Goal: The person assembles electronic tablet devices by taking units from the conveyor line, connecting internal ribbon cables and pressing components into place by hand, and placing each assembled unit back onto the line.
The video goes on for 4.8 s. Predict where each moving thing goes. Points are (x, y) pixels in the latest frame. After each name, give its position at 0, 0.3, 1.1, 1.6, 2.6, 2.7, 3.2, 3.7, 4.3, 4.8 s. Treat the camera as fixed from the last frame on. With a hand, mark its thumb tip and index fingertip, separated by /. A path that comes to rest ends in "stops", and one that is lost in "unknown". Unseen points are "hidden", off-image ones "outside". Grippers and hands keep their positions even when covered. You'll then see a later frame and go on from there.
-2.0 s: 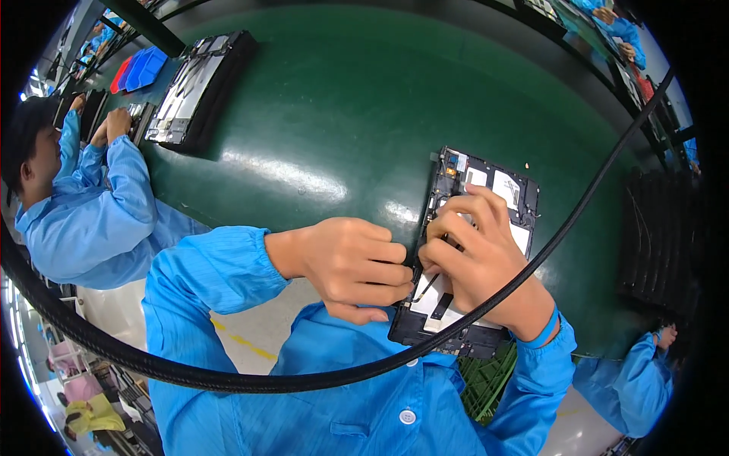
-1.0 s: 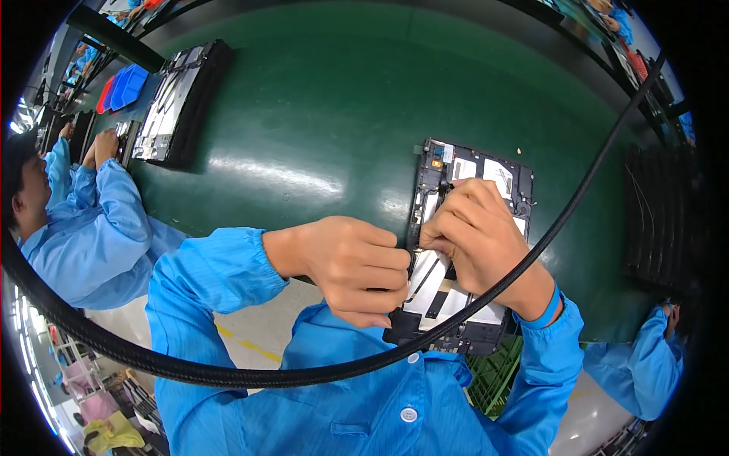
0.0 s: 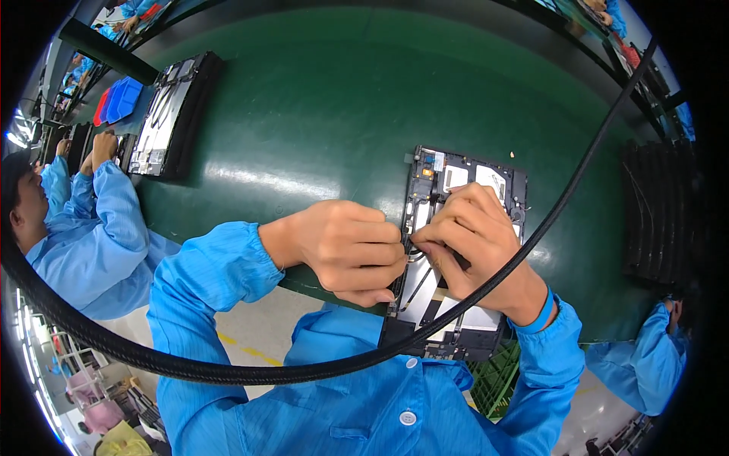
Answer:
open black tablet with ribbon cables: (459, 252) (459, 253) (464, 252) (466, 243) (455, 245) (457, 245) (459, 251) (467, 260) (494, 168) (442, 20)
left hand: (391, 288)/(396, 259) (395, 280)/(398, 259) (401, 268)/(396, 240) (403, 259)/(393, 237) (404, 237)/(408, 207) (405, 234)/(407, 204) (397, 232)/(412, 197) (403, 227)/(411, 203) (446, 262)/(496, 246) (414, 61)/(438, 42)
right hand: (427, 250)/(426, 240) (428, 235)/(425, 225) (424, 220)/(424, 209) (424, 209)/(418, 194) (436, 196)/(431, 174) (436, 197)/(431, 174) (433, 194)/(430, 176) (441, 180)/(438, 150) unknown

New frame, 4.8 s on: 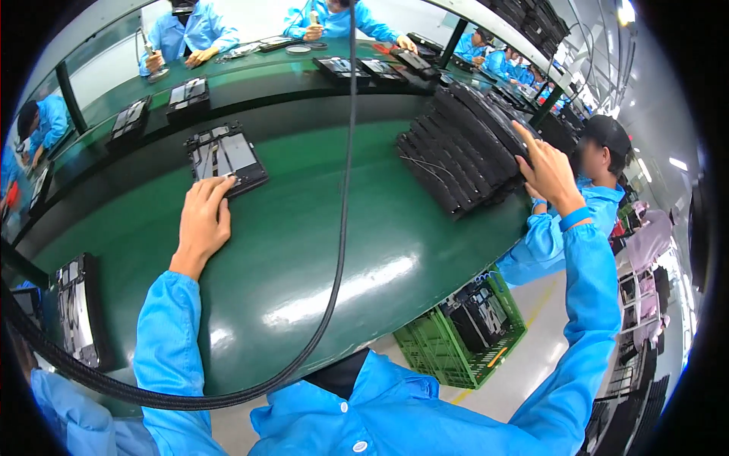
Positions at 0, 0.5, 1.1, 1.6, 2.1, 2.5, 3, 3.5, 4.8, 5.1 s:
open black tablet with ribbon cables: (226, 161) (221, 162) (208, 170) stops
open black tablet with ribbon cables: (492, 119) (508, 112) (393, 169) (307, 305) (314, 306) (307, 304) stops
left hand: (221, 201)/(230, 177) (220, 219)/(206, 184) (217, 246)/(220, 248) (243, 269)/(247, 249) (257, 309)/(262, 243) (263, 305)/(263, 237) (263, 306)/(262, 238) (258, 307)/(274, 237) (287, 331)/(265, 301) (278, 325)/(280, 304)
right hand: (518, 158)/(517, 122) (543, 147)/(544, 127) (461, 220)/(446, 190) (320, 325)/(309, 317) (291, 269)/(276, 259) (283, 269)/(279, 257) (281, 265)/(282, 256) (288, 276)/(289, 265) (299, 289)/(298, 279) (308, 265)/(312, 259)

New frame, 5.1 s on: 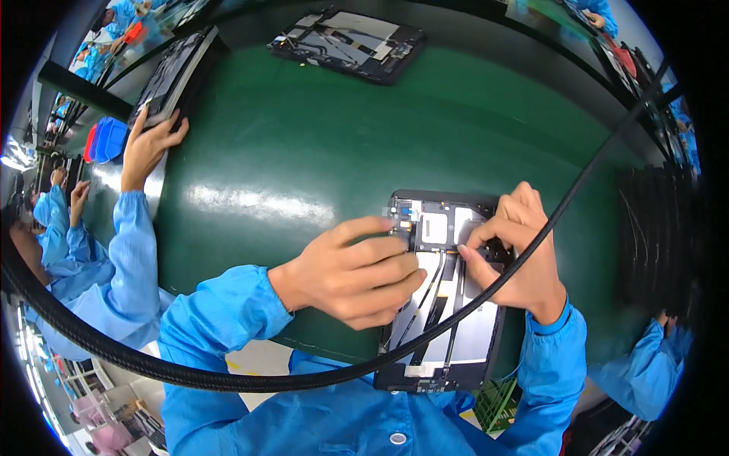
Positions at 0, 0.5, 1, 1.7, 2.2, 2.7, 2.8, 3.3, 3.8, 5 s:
left hand: (395, 295)/(413, 276) (431, 321)/(457, 293) (455, 317)/(463, 288) (461, 323)/(464, 291) (453, 307)/(455, 288) (456, 308)/(467, 273) (457, 308)/(466, 273) (458, 315)/(467, 277) (400, 276)/(410, 246) (375, 318)/(382, 301)
right hand: (472, 249)/(483, 248) (496, 250)/(506, 251) (493, 259)/(503, 257) (493, 260)/(493, 256) (479, 237)/(479, 227) (482, 234)/(480, 218) (490, 244)/(481, 213) (494, 262)/(479, 205) (516, 233)/(512, 196) (416, 277)/(410, 274)

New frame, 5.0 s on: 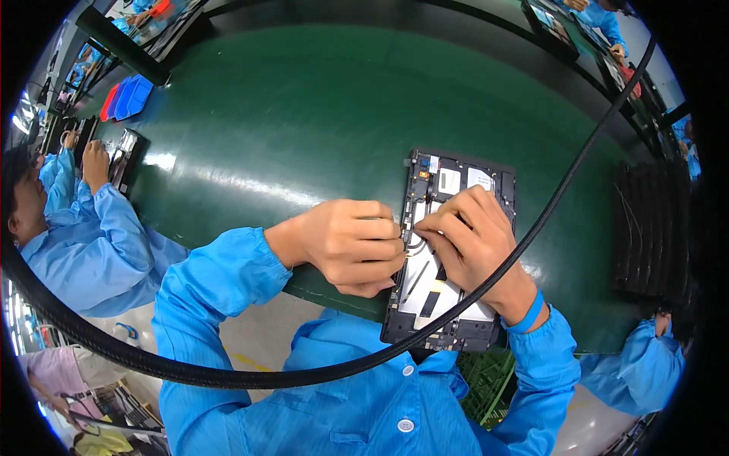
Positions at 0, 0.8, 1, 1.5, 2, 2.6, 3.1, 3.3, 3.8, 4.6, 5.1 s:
open black tablet with ribbon cables: (452, 251) (453, 249) (457, 251) (463, 248) (461, 242) (456, 241) (457, 239) (459, 238) (462, 235) (468, 228) (532, 247)
left hand: (388, 274)/(398, 254) (394, 271)/(401, 253) (391, 270)/(401, 251) (405, 260)/(400, 236) (408, 233)/(406, 207) (402, 230)/(409, 206) (400, 222)/(412, 202) (400, 224)/(410, 204) (401, 222)/(410, 205) (398, 225)/(406, 202) (395, 353)/(438, 340)
right hand: (430, 234)/(427, 228) (435, 226)/(434, 221) (426, 212)/(431, 208) (432, 208)/(431, 200) (431, 202)/(430, 189) (431, 201)/(433, 188) (430, 198)/(433, 187) (429, 198)/(432, 189) (429, 197)/(432, 190) (427, 197)/(432, 188) (501, 198)/(503, 177)

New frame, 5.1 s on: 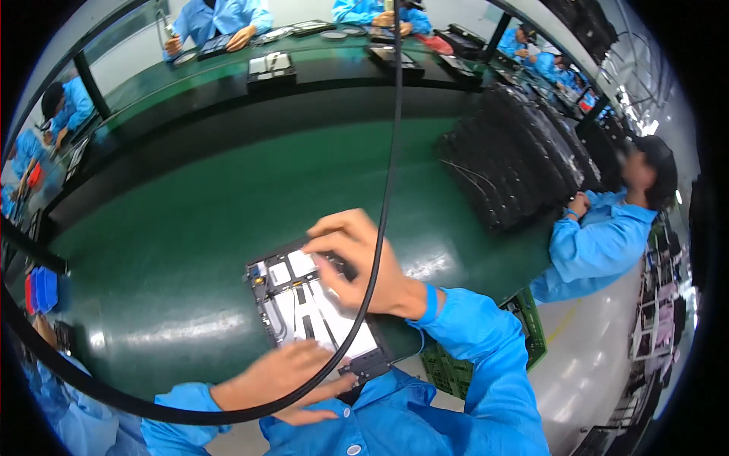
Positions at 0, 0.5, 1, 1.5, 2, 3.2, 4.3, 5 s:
open black tablet with ribbon cables: (317, 310) (258, 197) (200, 152) (142, 189) stops
open black tablet with ribbon cables: hidden (540, 127) (540, 123) (452, 150) (329, 332) stops
left hand: (331, 408)/(352, 382) (260, 255)/(272, 228) (217, 212)/(223, 185) (239, 269)/(252, 250) (278, 282)/(280, 243) (288, 330)/(298, 266) (280, 331)/(289, 290) (298, 345)/(289, 318)
right hand: (321, 262)/(310, 250) (558, 188)/(568, 160) (564, 168)/(569, 149) (494, 225)/(501, 205) (337, 397)/(335, 382) (318, 286)/(316, 280) (323, 301)/(331, 293) (329, 309)/(333, 299)

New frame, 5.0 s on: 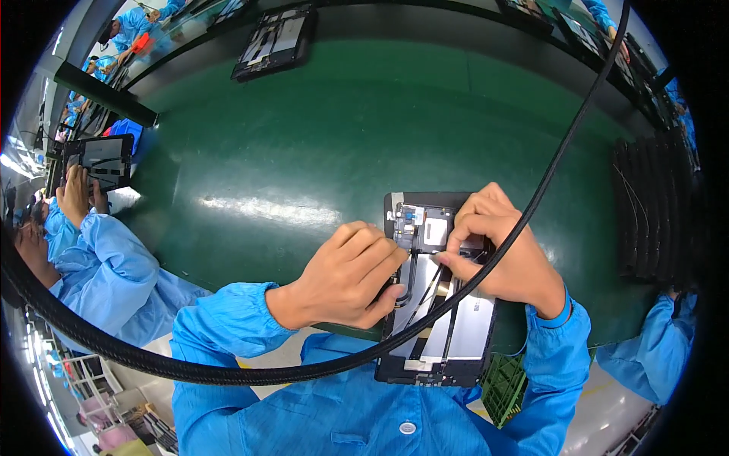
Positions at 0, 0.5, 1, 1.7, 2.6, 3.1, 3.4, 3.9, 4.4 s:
left hand: (394, 287)/(402, 255) (413, 285)/(431, 271) (431, 331)/(452, 321) (447, 307)/(474, 285) (453, 309)/(470, 283) (451, 312)/(469, 281) (452, 310)/(470, 277) (456, 313)/(474, 278) (458, 313)/(472, 282)
right hand: (448, 265)/(459, 257) (476, 251)/(478, 243) (497, 265)/(502, 259) (505, 268)/(505, 264) (484, 245)/(488, 239) (474, 244)/(477, 234) (473, 244)/(477, 232) (488, 268)/(479, 200) (495, 268)/(477, 203)

